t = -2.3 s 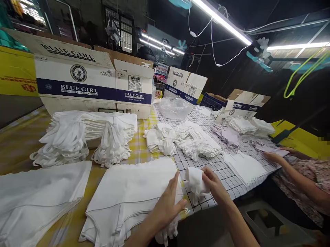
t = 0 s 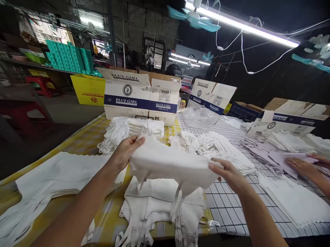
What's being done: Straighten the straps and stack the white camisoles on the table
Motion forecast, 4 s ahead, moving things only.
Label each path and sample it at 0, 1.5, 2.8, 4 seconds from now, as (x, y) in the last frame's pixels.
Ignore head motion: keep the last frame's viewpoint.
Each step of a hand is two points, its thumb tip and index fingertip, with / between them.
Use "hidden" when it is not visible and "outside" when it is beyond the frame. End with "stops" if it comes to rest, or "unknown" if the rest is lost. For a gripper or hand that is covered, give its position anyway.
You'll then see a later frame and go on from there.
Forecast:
white camisole: (173, 167) (164, 200) (164, 199) (165, 196)
left hand: (146, 139)/(145, 140) (117, 231)/(119, 234) (178, 241)/(186, 220) (181, 241)/(189, 238)
right hand: (210, 166)/(209, 171) (208, 230)/(204, 232) (211, 224)/(210, 233) (209, 189)/(206, 191)

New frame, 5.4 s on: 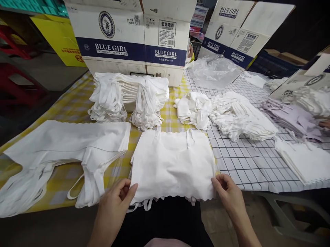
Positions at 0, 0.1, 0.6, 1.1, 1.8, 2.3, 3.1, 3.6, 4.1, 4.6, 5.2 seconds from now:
white camisole: (173, 166) (172, 167) (171, 167) (173, 166) (174, 167) (174, 167) (174, 165) (177, 167) (179, 178) (176, 152) (177, 151)
left hand: (137, 185)/(132, 191) (137, 185)/(132, 188) (136, 183)/(133, 183) (166, 221)/(157, 242) (194, 196)/(197, 198) (190, 201)/(193, 210) (168, 193)/(176, 181) (157, 195)/(168, 180) (127, 185)/(129, 170) (149, 132)/(150, 134) (152, 137)/(149, 137)
right hand: (214, 178)/(217, 181) (217, 176)/(219, 180) (219, 179)/(215, 176) (218, 185)/(210, 178) (218, 189)/(208, 184) (218, 188)/(208, 182) (222, 188)/(218, 184) (231, 191)/(226, 182) (247, 170)/(245, 169) (206, 136)/(210, 144) (209, 136)/(206, 141)

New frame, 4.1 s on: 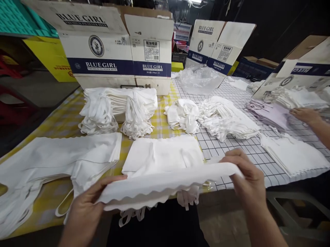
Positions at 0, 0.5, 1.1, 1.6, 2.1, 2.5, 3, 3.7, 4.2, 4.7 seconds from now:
white camisole: (165, 182) (166, 157) (168, 157) (169, 155) (170, 155) (180, 123) (167, 169) (172, 169) (157, 168) (149, 180)
left hand: (117, 194)/(119, 180) (138, 141)/(140, 143) (143, 145)/(140, 146) (149, 144)/(148, 133) (151, 144)/(150, 137) (141, 113)/(139, 112) (141, 195)/(147, 188) (174, 180)/(174, 157) (156, 158)/(149, 144) (152, 156)/(155, 144)
right hand: (223, 167)/(221, 166) (194, 140)/(198, 147) (197, 139)/(196, 145) (194, 139)/(195, 141) (198, 138)/(195, 139) (230, 116)/(227, 114) (213, 182)/(209, 185) (211, 170)/(213, 171) (184, 169)/(183, 171) (155, 169)/(154, 168)

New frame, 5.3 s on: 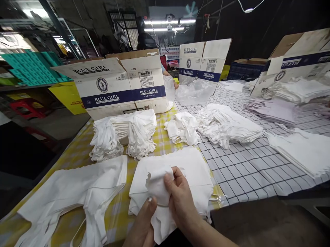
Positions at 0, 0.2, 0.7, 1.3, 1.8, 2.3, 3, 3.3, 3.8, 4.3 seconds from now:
white camisole: (160, 192) (157, 194) (157, 199) (155, 201) (158, 205) (163, 191) (159, 196) (159, 189) (163, 185) (159, 187)
left hand: (156, 193)/(159, 181) (153, 189)/(154, 179) (154, 187)/(158, 179) (151, 191)/(158, 181) (155, 194)/(162, 187) (161, 196)/(156, 181) (153, 188)/(152, 175) (148, 182)/(144, 171) (153, 183)/(154, 173) (151, 181)/(155, 175)
right hand: (167, 176)/(167, 175) (161, 188)/(162, 188) (165, 184)/(167, 194) (165, 185)/(170, 192) (162, 187)/(161, 183) (171, 177)/(172, 176) (165, 180)/(159, 178) (163, 185)/(158, 179) (172, 176)/(163, 173) (167, 178)/(158, 180)

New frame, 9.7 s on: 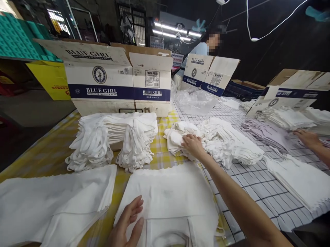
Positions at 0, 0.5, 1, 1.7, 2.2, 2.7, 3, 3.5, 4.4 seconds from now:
white camisole: (168, 202) (168, 202) (168, 202) (168, 205) (168, 205) (168, 202) (173, 190) (173, 206) (169, 216)
right hand: (184, 142)/(182, 139) (208, 182)/(204, 178) (208, 187)/(207, 182) (204, 183)/(204, 180) (204, 183)/(204, 182) (205, 182)/(204, 183) (212, 171)/(211, 173) (233, 212)/(229, 210) (232, 236)/(226, 236)

